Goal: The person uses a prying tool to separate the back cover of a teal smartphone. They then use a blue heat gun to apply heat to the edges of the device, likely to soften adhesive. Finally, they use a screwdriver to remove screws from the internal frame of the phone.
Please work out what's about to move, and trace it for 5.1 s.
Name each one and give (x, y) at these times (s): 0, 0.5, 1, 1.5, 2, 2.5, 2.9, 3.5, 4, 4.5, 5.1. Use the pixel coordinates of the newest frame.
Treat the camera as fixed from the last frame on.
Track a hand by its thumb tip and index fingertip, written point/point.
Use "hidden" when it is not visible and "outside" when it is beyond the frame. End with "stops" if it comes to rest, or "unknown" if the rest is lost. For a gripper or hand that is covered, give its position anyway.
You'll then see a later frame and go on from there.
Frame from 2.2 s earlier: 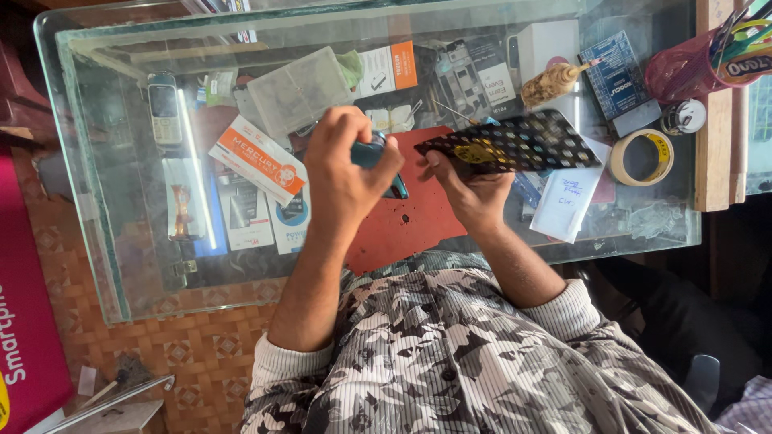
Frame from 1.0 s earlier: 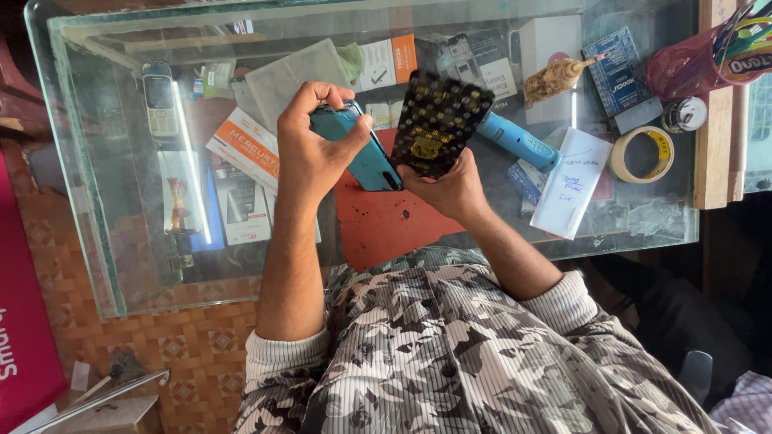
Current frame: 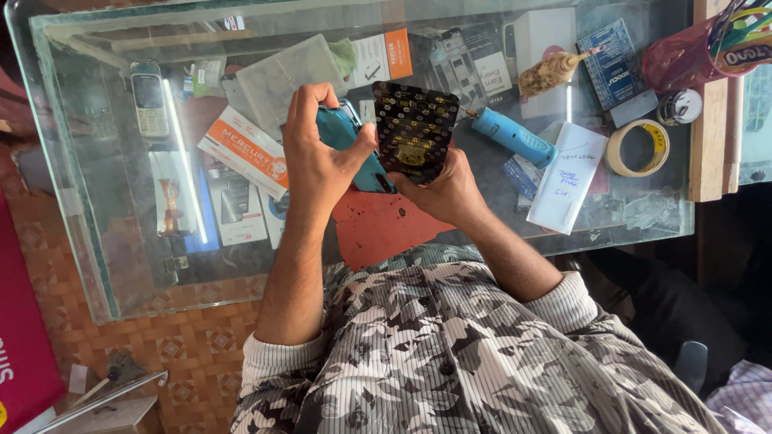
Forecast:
teal smartphone body: (359, 145) (356, 143) (335, 147) (333, 150) (332, 151) (333, 152) (330, 150) (371, 163) (376, 156) stops
teal phone back cover: (353, 149) (350, 148) (332, 154) (329, 157) (328, 159) (328, 161) (325, 162) (371, 169) (375, 164) stops
black and gold patterned prying card: (414, 130) (421, 140) (460, 156) (451, 164) (452, 165) (450, 181) (428, 186) (443, 158) (473, 142) (479, 146) (483, 172)
left hand: (370, 126)/(334, 106) (365, 122)/(327, 100) (328, 118)/(285, 106) (325, 125)/(280, 112) (323, 133)/(278, 115) (323, 137)/(281, 116) (316, 139)/(279, 118) (352, 156)/(342, 149) (407, 171)/(410, 138) (418, 161)/(409, 148) (399, 164)/(408, 165)
right hand: (392, 178)/(393, 157) (398, 187)/(402, 172) (403, 189)/(406, 182) (403, 187)/(404, 179) (401, 186)/(403, 179) (396, 195)/(396, 188) (387, 200)/(390, 195) (436, 173)/(435, 160) (439, 164)/(444, 149) (441, 164)/(447, 152) (446, 174)/(451, 166)

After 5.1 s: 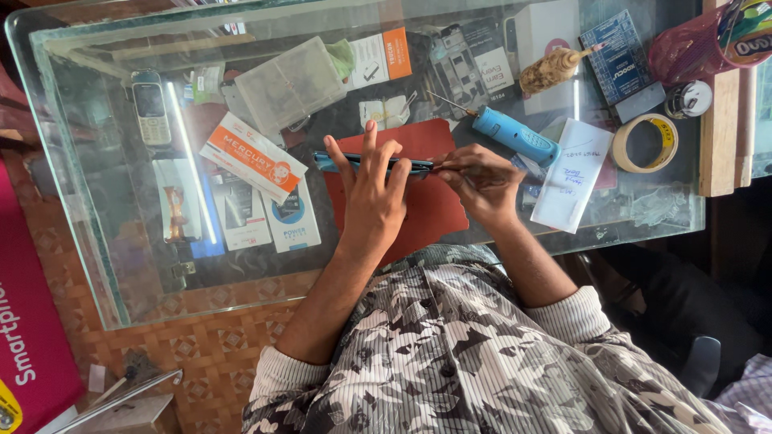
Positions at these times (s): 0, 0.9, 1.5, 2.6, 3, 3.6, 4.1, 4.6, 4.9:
teal phone back cover: (373, 169) (373, 168) (373, 168) (375, 164) (374, 167) (372, 175) (371, 182) stops
black and gold patterned prying card: (479, 170) (496, 177) (480, 219) (481, 198) (474, 190) (483, 214) (488, 219) (495, 226) (469, 224)
left hand: (395, 165)/(403, 165) (402, 176)/(407, 176) (401, 176)/(405, 177) (395, 180)/(404, 177) (400, 181)/(403, 182) (394, 184)/(397, 191) (398, 191)/(400, 197) stops
right hand: (443, 173)/(447, 165) (439, 175)/(444, 168) (442, 193)/(442, 176) (434, 180)/(444, 172) (438, 181)/(441, 172) (441, 199)/(441, 184) (442, 203)/(443, 189) (443, 210)/(444, 188) (444, 205)/(437, 185)

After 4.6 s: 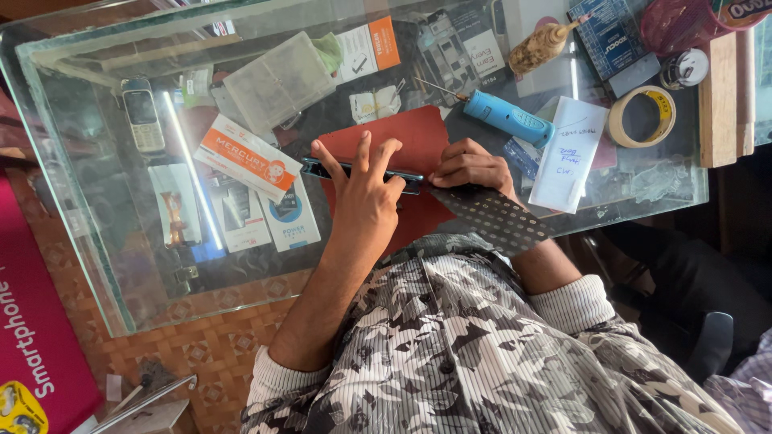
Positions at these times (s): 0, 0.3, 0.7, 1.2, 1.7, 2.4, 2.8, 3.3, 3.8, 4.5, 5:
teal smartphone body: (363, 170) (363, 172) (363, 168) (391, 156) (384, 152) (384, 150) (380, 148) stops
teal phone back cover: (361, 181) (361, 182) (360, 180) (388, 167) (383, 160) (383, 158) (377, 156) stops
black and gold patterned prying card: (489, 218) (463, 217) (453, 203) (499, 146) (491, 198) (490, 199) (501, 176) (506, 128) (492, 141) (507, 127) (445, 143)
left hand: (390, 188)/(392, 195) (390, 191)/(391, 197) (394, 184)/(395, 189) (392, 160)/(373, 157) (421, 165)/(364, 138) (406, 143)/(386, 137) (398, 136)/(373, 142) (392, 135)/(368, 139) (382, 130)/(357, 139) stops
right hand: (435, 204)/(435, 182) (437, 199)/(428, 179) (439, 184)/(432, 174) (468, 156)/(475, 155) (423, 206)/(429, 201) (421, 205)/(432, 203) (434, 185)/(440, 185) (440, 163)/(432, 141) (430, 174)/(431, 161) (440, 147)/(440, 141) (405, 149)/(413, 137)

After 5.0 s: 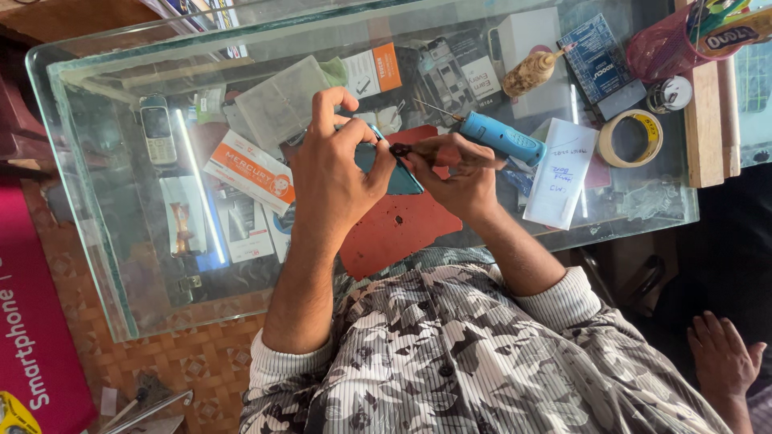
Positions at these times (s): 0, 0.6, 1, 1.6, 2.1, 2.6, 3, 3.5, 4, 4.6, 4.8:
black and gold patterned prying card: (449, 156) (431, 165) (440, 175) (448, 190) (460, 212) (515, 160) (425, 200) (463, 174) (467, 174) (446, 201) (483, 134)
left hand: (388, 141)/(369, 147) (383, 148)/(366, 151) (380, 147)/(364, 153) (383, 156)/(370, 161) (377, 153)/(366, 160) (379, 153)/(368, 157) (386, 154)/(377, 157) (403, 145)/(387, 151) (405, 138)/(382, 148) (382, 131)/(362, 142) (373, 139)/(361, 141)
right hand: (411, 161)/(418, 150) (409, 165)/(415, 157) (410, 170)/(419, 161) (405, 171)/(414, 163) (428, 199)/(431, 177) (437, 183)/(443, 173) (417, 185)/(422, 169) (420, 182)/(418, 170) (421, 190)/(428, 182) (432, 208)/(434, 192) (445, 195)/(457, 171)

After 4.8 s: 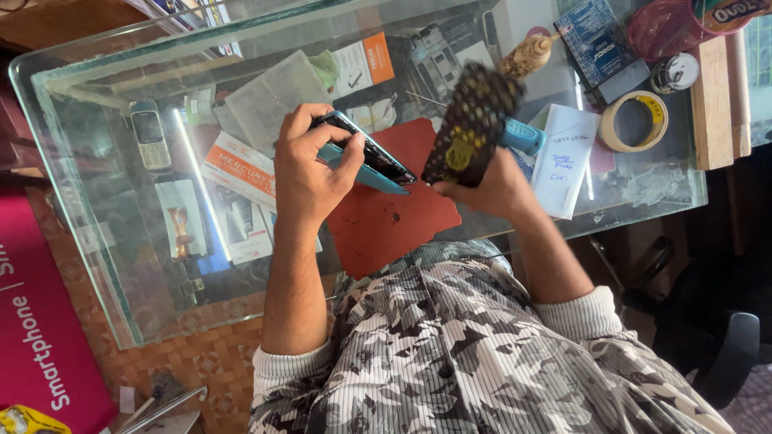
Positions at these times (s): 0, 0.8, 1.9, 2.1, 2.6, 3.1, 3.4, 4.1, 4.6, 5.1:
teal smartphone body: (365, 148) (385, 130) (375, 163) (370, 167) (372, 165) (377, 163) (382, 162) (374, 178) stops
teal phone back cover: (359, 168) (336, 173) (271, 169) stops
black and gold patterned prying card: (473, 127) (417, 118) stops
small black camera lens cover: hidden (359, 99) (344, 135) (336, 137) (334, 137) (332, 140) (323, 154) (356, 169) (400, 168) (401, 170)
left hand: (360, 138)/(348, 140) (319, 151)/(296, 121) (349, 157)/(315, 128) (342, 147)/(329, 130) (357, 150)/(328, 120) (338, 144)/(321, 127) (320, 156)/(313, 140) (359, 168)/(352, 158) (396, 187)/(383, 173) (398, 185)/(394, 173)
right hand: (437, 191)/(448, 165) (400, 157)/(400, 152) (404, 198)/(402, 188) (398, 200)/(400, 189) (395, 197)/(398, 183) (397, 194)/(399, 188) (397, 189)/(394, 178) (394, 198)/(402, 171) (409, 172)/(409, 174) (412, 172)/(420, 179)

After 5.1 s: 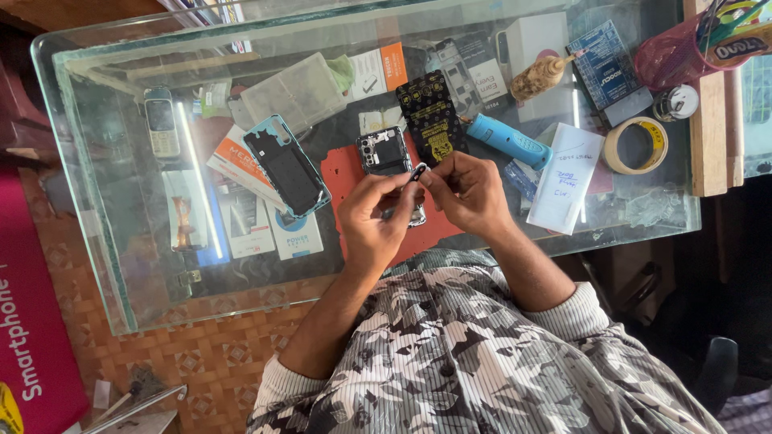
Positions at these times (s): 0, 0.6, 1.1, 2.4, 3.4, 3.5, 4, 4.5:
small black camera lens cover: (416, 175) (417, 172) (416, 168) (426, 176) (430, 181) (432, 181) (438, 177) (419, 166)
left hand: (413, 188)/(410, 176) (416, 183)/(412, 177) (411, 176)/(411, 168) (417, 183)/(420, 175) (420, 179)/(425, 172) (418, 176)/(426, 170) (425, 181)/(429, 170) (404, 174)/(407, 162)
right hand: (426, 177)/(433, 184) (428, 177)/(433, 178) (439, 173)/(441, 162) (446, 186)/(445, 176) (447, 178)/(453, 178) (451, 175)/(450, 179) (462, 172)/(453, 183) (464, 168)/(462, 192)

